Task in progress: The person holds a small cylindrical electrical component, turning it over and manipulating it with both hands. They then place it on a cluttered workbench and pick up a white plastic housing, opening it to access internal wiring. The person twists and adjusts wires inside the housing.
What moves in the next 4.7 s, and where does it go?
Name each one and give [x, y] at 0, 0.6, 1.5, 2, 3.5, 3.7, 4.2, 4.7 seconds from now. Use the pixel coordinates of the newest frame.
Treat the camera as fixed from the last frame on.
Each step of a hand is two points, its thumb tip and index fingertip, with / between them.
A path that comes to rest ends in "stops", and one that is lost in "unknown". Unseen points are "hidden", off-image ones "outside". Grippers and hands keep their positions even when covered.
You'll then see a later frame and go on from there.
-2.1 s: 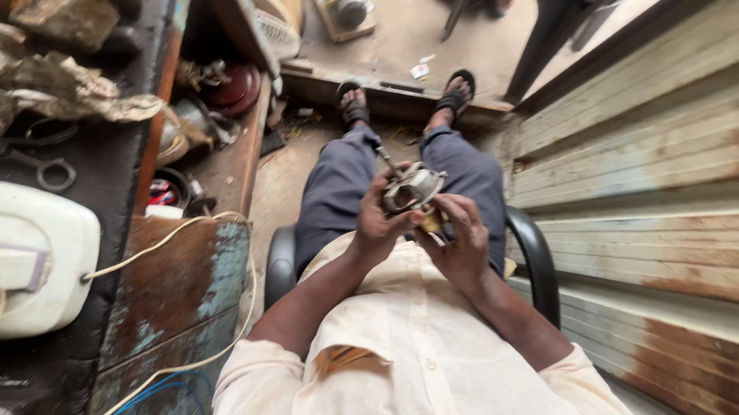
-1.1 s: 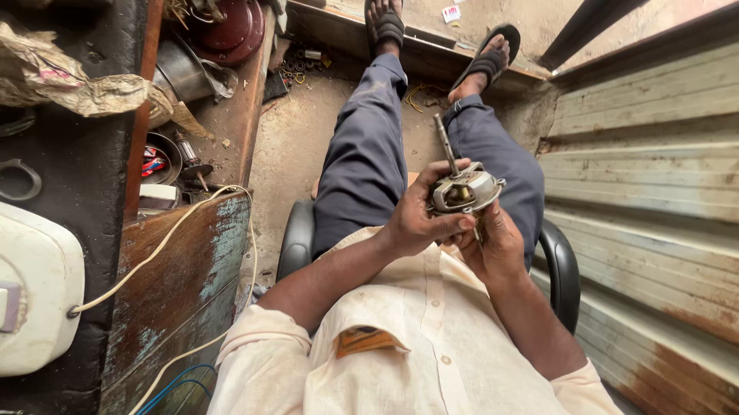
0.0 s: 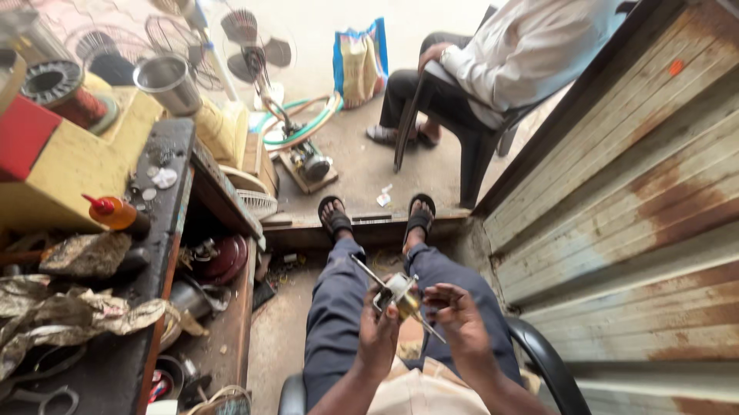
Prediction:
small metal motor rotor assembly with shaft: [400, 296] [415, 287] [404, 285] [418, 302] [412, 300] [415, 295] [421, 293] [439, 262]
left hand: [388, 305]/[391, 274] [410, 293]/[405, 271] [398, 299]/[400, 274] [416, 315]/[413, 283] [407, 313]/[404, 284] [414, 311]/[408, 279] [420, 309]/[416, 282] [447, 294]/[436, 266]
right hand: [442, 303]/[435, 281] [453, 294]/[427, 301] [422, 350]/[432, 326] [444, 306]/[423, 306] [599, 270]/[591, 251] [521, 293]/[518, 276] [445, 349]/[448, 336] [475, 260]/[457, 269]

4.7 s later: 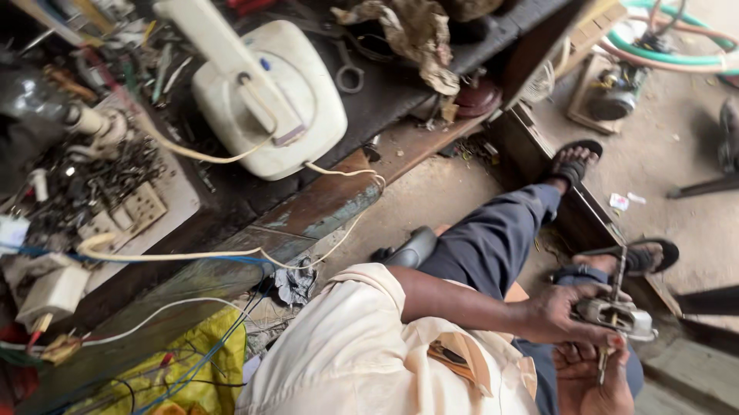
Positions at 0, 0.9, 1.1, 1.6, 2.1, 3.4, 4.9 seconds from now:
small metal motor rotor assembly with shaft: [614, 316] [633, 335] [613, 327] [524, 298] [478, 266] [368, 39] hidden
white table fan body with exposed wires: [268, 101] [268, 101] [268, 101] [268, 101] [268, 101] [268, 101] [276, 117]
dirty crumpled rag: [416, 32] [416, 32] [416, 32] [416, 32] [416, 32] [416, 32] [364, 8]
left hand: [609, 343]/[618, 316] [618, 361]/[643, 311] [608, 355]/[624, 303] [546, 322]/[549, 269] [495, 285]/[488, 246] [392, 267]/[377, 234] [282, 173]/[265, 169]
right hand: [631, 353]/[602, 334] [666, 376]/[632, 341] [649, 343]/[617, 320] [552, 310]/[568, 288] [502, 281]/[506, 261] [406, 43]/[408, 7] [380, 33]/outside

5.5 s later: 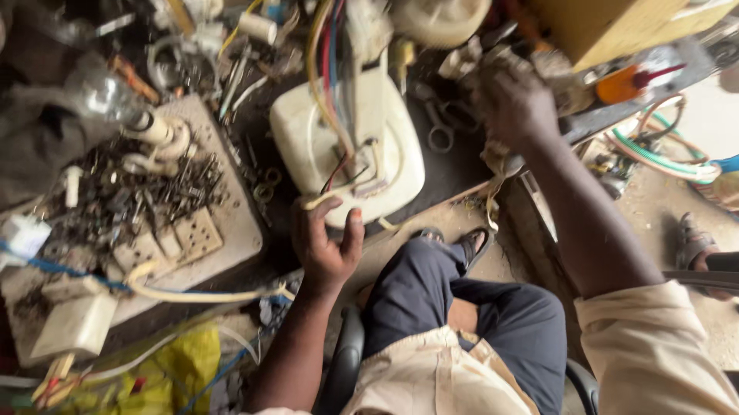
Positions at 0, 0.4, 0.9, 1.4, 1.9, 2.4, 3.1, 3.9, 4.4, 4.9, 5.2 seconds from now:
white table fan body with exposed wires: [350, 148] [340, 146] [346, 133] [343, 149] [344, 141] [349, 137] [353, 155] [360, 138] [361, 147] [353, 149] [361, 158]
dirty crumpled rag: [485, 75] [534, 107] [459, 148] [397, 181] [403, 182] [335, 49] [408, 245] [299, 135] [284, 62] [303, 116] [318, 156]
left hand: [356, 208]/[338, 200] [350, 206]/[332, 199] [357, 190]/[331, 176] [354, 199]/[334, 186] [349, 195]/[331, 182] [355, 190]/[335, 176] [417, 321]/[374, 270] [320, 130]/[322, 125] [301, 66]/[302, 74] [357, 218]/[347, 202] [319, 179]/[320, 142]
right hand: [478, 94]/[478, 70] [544, 46]/[532, 40] [397, 166]/[389, 141] [358, 103]/[356, 85] [402, 225]/[392, 194] [375, 100]/[370, 92] [412, 277]/[408, 256] [362, 164]/[363, 101] [363, 159]/[359, 104] [368, 165]/[362, 108] [427, 160]/[382, 111]

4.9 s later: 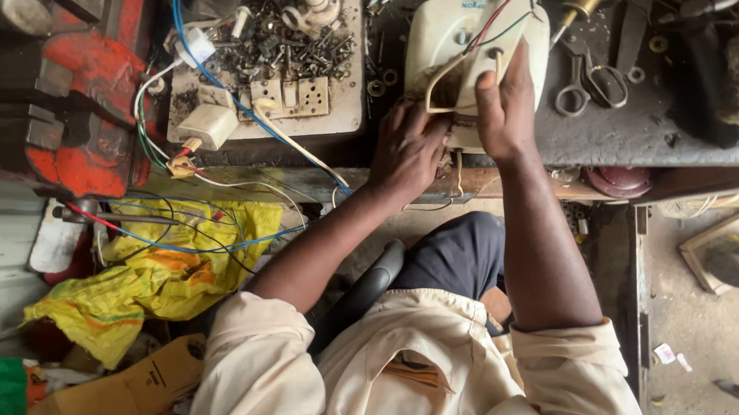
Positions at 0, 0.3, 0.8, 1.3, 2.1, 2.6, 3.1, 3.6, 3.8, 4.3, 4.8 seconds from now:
white table fan body with exposed wires: [476, 67] [478, 79] [485, 65] [473, 80] [470, 92] [465, 103] [491, 65] [471, 61] [462, 55] [461, 62] [451, 65]
dirty crumpled rag: [447, 19] [443, 59] [401, 66] [429, 50] [479, 24] [460, 41] [442, 57] [426, 72] [414, 19] [411, 61] [443, 116]
left hand: [443, 143]/[441, 123] [427, 92]/[446, 56] [479, 33]/[478, 38] [520, 35]/[526, 22] [478, 49]/[475, 57] [503, 46]/[527, 27] [450, 68]/[481, 35] [437, 128]/[443, 93] [435, 86]/[446, 49] [440, 115]/[432, 77] [456, 156]/[466, 133]
right hand: [485, 79]/[506, 31] [546, 98]/[524, 41] [537, 92]/[523, 39] [537, 96]/[522, 47] [538, 94]/[518, 61] [501, 104]/[513, 81] [511, 63]/[526, 32] [504, 68]/[510, 32] [493, 63]/[503, 35] [493, 61]/[508, 30] [492, 59]/[502, 24]

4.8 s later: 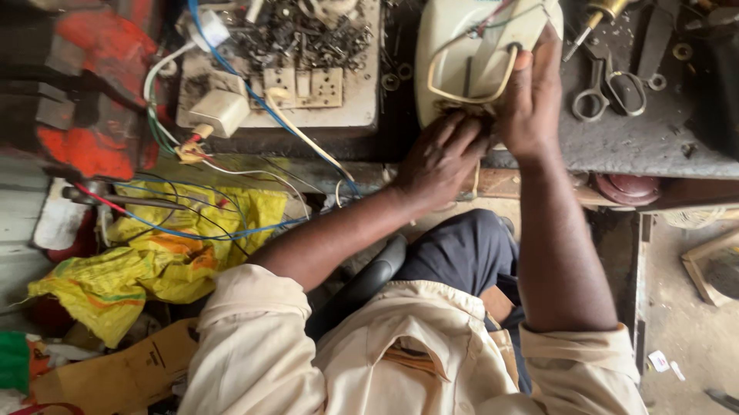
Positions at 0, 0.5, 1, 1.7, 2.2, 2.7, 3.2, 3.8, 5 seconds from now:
white table fan body with exposed wires: [479, 60] [486, 61] [486, 60] [486, 60] [481, 44] [477, 50] [482, 50] [482, 63] [484, 51]
dirty crumpled rag: [468, 113] [452, 112] [439, 227] [462, 112] [447, 144] [535, 130] outside outside outside
left hand: [477, 157]/[489, 133] [456, 148]/[463, 129] [439, 197]/[448, 200] [375, 105]/[379, 69] [415, 79]/[422, 53] [428, 82]/[430, 51] [425, 76]/[429, 42] [417, 82]/[416, 50] [276, 148]/[218, 109]
right hand: [524, 54]/[536, 17] [536, 57]/[546, 15] [425, 262]/[454, 212] [448, 149]/[449, 127] [438, 154]/[440, 122] [557, 121]/[547, 98] outside [578, 109]/[619, 88] [548, 109]/[584, 76]

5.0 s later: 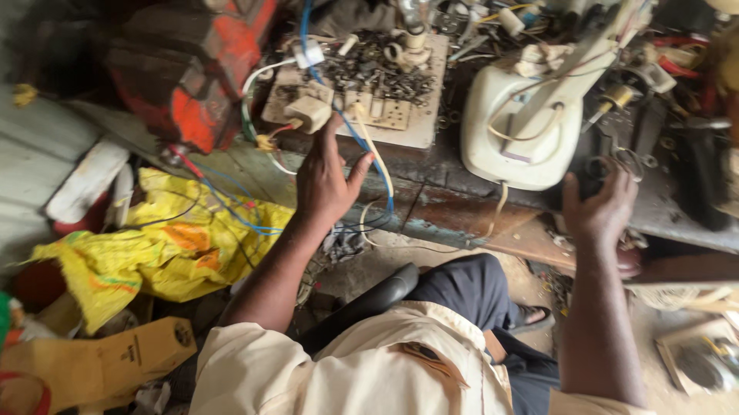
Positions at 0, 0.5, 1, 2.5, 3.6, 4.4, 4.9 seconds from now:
white table fan body with exposed wires: [522, 124] [522, 124] [522, 124] [522, 124] [522, 124] [531, 146] [538, 136]
cream power cord: [381, 207] [381, 207] [381, 207] [395, 193] [364, 137] [501, 223] [501, 223]
left hand: [371, 157]/[336, 118] [391, 144]/[348, 89] [394, 139]/[350, 81] [360, 102]/[367, 102] [355, 117]/[366, 103] [541, 179]/[545, 111] [548, 169]/[551, 115]
right hand: [569, 181]/[600, 162] [572, 184]/[612, 164] [571, 184]/[607, 162] [571, 188]/[612, 165] [400, 190]/[394, 149] outside [697, 18]/outside

